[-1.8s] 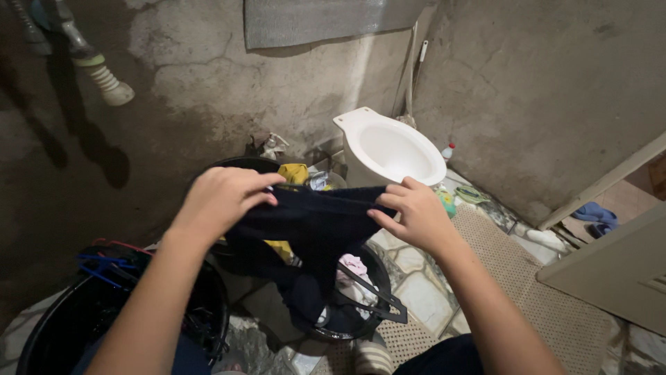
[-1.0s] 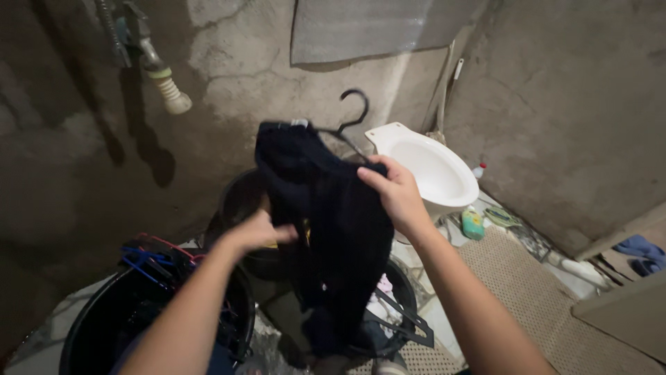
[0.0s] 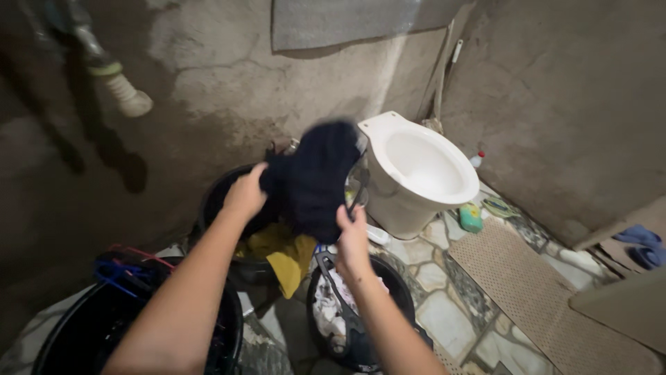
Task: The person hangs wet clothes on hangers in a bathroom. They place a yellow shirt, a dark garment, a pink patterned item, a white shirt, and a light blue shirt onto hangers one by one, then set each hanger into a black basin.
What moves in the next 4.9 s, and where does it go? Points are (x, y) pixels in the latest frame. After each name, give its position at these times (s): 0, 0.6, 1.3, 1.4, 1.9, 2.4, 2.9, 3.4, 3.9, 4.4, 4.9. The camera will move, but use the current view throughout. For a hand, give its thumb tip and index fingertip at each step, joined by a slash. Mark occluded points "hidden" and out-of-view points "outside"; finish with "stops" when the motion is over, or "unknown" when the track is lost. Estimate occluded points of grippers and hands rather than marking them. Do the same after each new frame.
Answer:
dark navy garment: (314, 182) (313, 232) stops
thin black hanger: (360, 187) (340, 242) (340, 242) (340, 242) (340, 242) (340, 242) (340, 242) (340, 242) (340, 242) hidden hidden
pink patterned garment: (343, 286) (343, 286) (343, 286) (343, 286) (343, 286) (343, 286) (343, 286) (343, 286) (401, 288) (426, 269) (353, 302)
thin black notched hanger: hidden hidden hidden hidden (188, 316) (215, 315) (370, 274) (425, 267) (421, 277) (470, 232) (403, 222)
left hand: (263, 193)/(263, 162) (285, 258)/(278, 250) (171, 305)/(167, 298) (160, 308)/(162, 303) (158, 296)/(160, 305) (151, 293)/(156, 286) (313, 257)/(309, 258) (389, 307)/(393, 298) (394, 261)/(386, 264) (416, 233)/(411, 236) (338, 221)/(345, 229)
right hand: (342, 206)/(339, 204) (338, 258)/(349, 248) (199, 342)/(209, 323) (192, 348)/(201, 328) (192, 320)/(198, 312) (215, 299)/(224, 299) (387, 279)/(393, 290) (432, 287)/(443, 292) (391, 302)/(413, 302) (423, 269)/(444, 264) (404, 259)/(405, 259)

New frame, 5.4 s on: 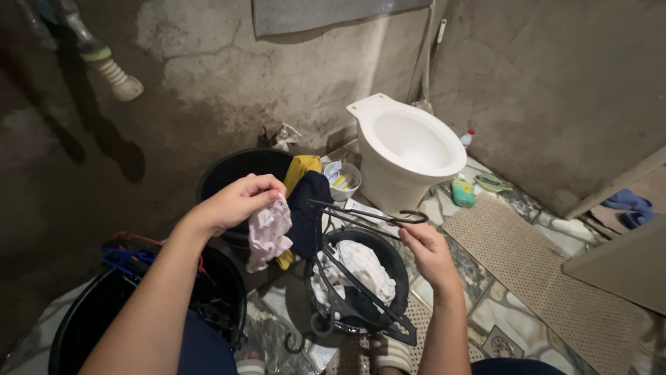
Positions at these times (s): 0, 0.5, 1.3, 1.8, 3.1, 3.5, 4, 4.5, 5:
pink patterned garment: (268, 231) (275, 258) (289, 234) (278, 240) (308, 228) (324, 211) (313, 207) (302, 186) (309, 190)
thin black notched hanger: (369, 219) (353, 242) (333, 192) (312, 182) (320, 203) (337, 198) (319, 194) (320, 178) (318, 188)
left hand: (278, 194)/(281, 201) (298, 235)/(300, 236) (294, 200)/(294, 194) (268, 186)/(271, 182) (270, 180)/(272, 178) (287, 205)/(288, 179) (293, 210)/(282, 189) (296, 220)/(286, 193) (254, 224)/(251, 222)
right hand: (403, 233)/(397, 225) (383, 249)/(377, 242) (313, 243)/(330, 221) (322, 262)/(322, 263) (346, 227)/(353, 224) (362, 220)/(366, 224) (339, 216)/(345, 217) (329, 193)/(324, 194) (305, 208)/(309, 203)

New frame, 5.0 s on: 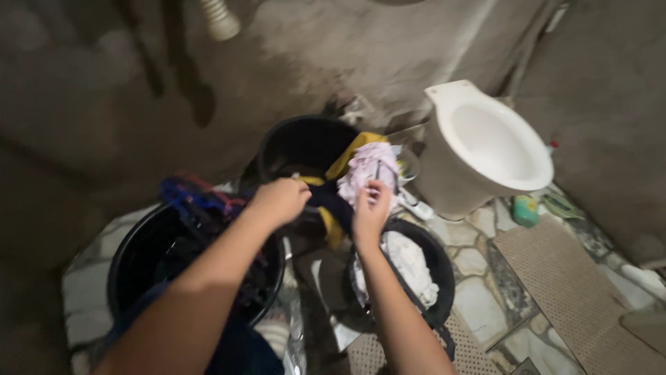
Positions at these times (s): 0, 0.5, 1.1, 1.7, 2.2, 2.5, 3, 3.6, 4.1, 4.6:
thin black notched hanger: hidden (242, 261) (295, 265) (323, 246) (397, 277) (398, 256) (452, 240) (436, 239) (472, 247) (487, 256)
thick black hanger: (411, 297) (411, 297) (411, 297) (411, 297) (411, 297) (411, 297) (462, 265) (462, 271) (489, 265) (511, 271)
small dark gray cloth: hidden (400, 299) (400, 299) (400, 299) (400, 299) (400, 299) (400, 299) (399, 282) (424, 242) (428, 248)
left hand: (309, 195)/(305, 192) (230, 233)/(226, 231) (237, 207)/(237, 194) (289, 203)/(285, 187) (372, 259)/(369, 256) (371, 279)/(371, 276) (385, 303)/(395, 277) (376, 258)/(378, 256) (392, 239)/(389, 236) (388, 278)/(379, 246)
right hand: (361, 191)/(367, 186) (244, 274)/(251, 262) (293, 224)/(295, 219) (348, 224)/(351, 220) (404, 278)/(429, 266) (394, 312)/(410, 280) (443, 279)/(461, 275) (415, 264)/(432, 267) (452, 268)/(468, 272) (462, 275)/(473, 280)

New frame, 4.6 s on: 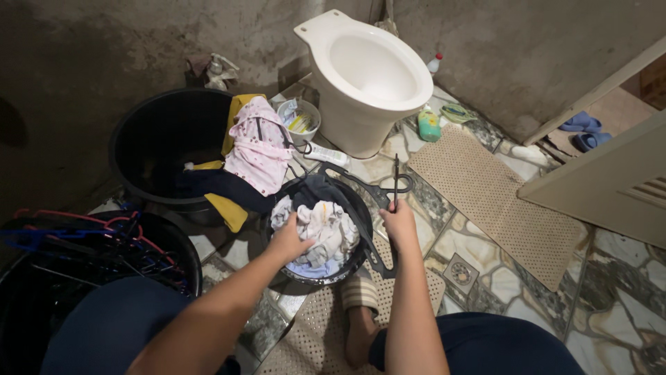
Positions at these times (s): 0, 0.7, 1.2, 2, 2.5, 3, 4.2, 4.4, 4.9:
thin black notched hanger: (396, 185) (408, 172) (344, 220) (344, 179) (380, 121) (268, 168) (217, 164) (211, 186) (218, 161)
white striped towel: (323, 224) (320, 191) (253, 197) (242, 255) (248, 239) (220, 241) (305, 187) (281, 229) (225, 174)
thick black hanger: (366, 208) (377, 207) outside stops
left hand: (314, 240)/(297, 213) (292, 148)/(290, 157) (257, 95)/(271, 109) (306, 166)/(295, 159) (265, 129)/(262, 138) (277, 125)/(290, 138) (233, 142)/(239, 155) (234, 121)/(250, 132) (214, 104)/(230, 88)
right hand: (381, 211)/(391, 212) (388, 194)/(399, 197) (341, 231)/(354, 231) (332, 179)/(329, 183) (358, 169)/(371, 171) (308, 195)/(307, 198) (376, 149)/(383, 107) (342, 181)/(355, 138) (249, 232)/(261, 177)

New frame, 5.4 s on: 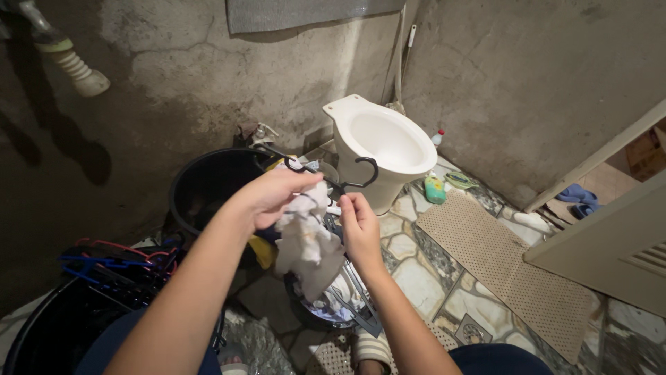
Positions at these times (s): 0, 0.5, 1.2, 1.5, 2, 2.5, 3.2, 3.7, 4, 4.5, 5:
thin black notched hanger: (331, 185) (368, 173) (363, 175) (359, 171) (269, 84) (305, 186) (315, 195) stops
white striped towel: (309, 240) (297, 219) (316, 236) (321, 225) (247, 156) (283, 199) (280, 205) stops
thick black hanger: (354, 297) (354, 297) (354, 297) (354, 297) (354, 297) (354, 297) (325, 239) (354, 256) (351, 246) (323, 225) (326, 206)
left hand: (319, 175)/(323, 187) (271, 158)/(274, 166) (289, 160)/(295, 163) (277, 157)/(270, 161) (237, 149)/(221, 149) (282, 217)/(271, 206) (307, 257)/(310, 248) (338, 297)/(350, 271) (349, 287)/(356, 265) (328, 239)/(336, 247) (330, 249)/(315, 233)
right hand: (344, 199)/(338, 205) (378, 184)/(373, 194) (379, 183)/(375, 193) (375, 179)/(370, 189) (294, 103)/(286, 106) (322, 188)/(318, 187) (353, 270)/(359, 263) (381, 264)/(377, 260) (378, 247)/(374, 243) (415, 229)/(418, 232) (341, 275)/(350, 278)

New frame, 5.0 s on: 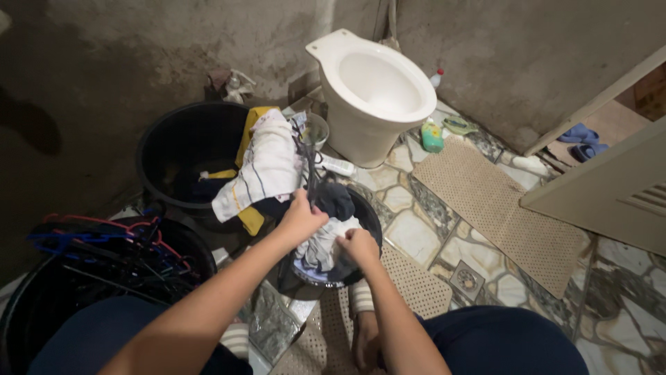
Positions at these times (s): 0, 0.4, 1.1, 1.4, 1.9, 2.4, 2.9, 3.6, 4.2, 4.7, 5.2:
thick black hanger: (310, 177) (368, 192) (404, 118) (381, 116) hidden hidden hidden (339, 107) hidden hidden hidden
white shirt: (328, 242) (376, 214) (345, 220) (352, 211) (448, 177) (492, 211) (486, 156) (382, 227) (402, 231) (420, 246) (519, 362)
left hand: (325, 213)/(308, 195) (356, 239)/(321, 196) (305, 156)/(287, 146) (303, 142)/(292, 137) (344, 173)/(315, 121) (340, 139)/(319, 133) (349, 215)/(325, 183) (316, 121)/(325, 120) (336, 166)/(299, 127) (324, 137)/(322, 120) (346, 160)/(347, 137)
right hand: (339, 238)/(348, 239) (389, 163)/(382, 169) (380, 184)/(382, 188) (333, 253)/(343, 239) (474, 131)/(450, 138) (521, 104)/(494, 103) (565, 76)/(520, 55) (350, 254)/(347, 222) (427, 144)/(400, 141) (426, 143)/(429, 133) (391, 187)/(371, 176)

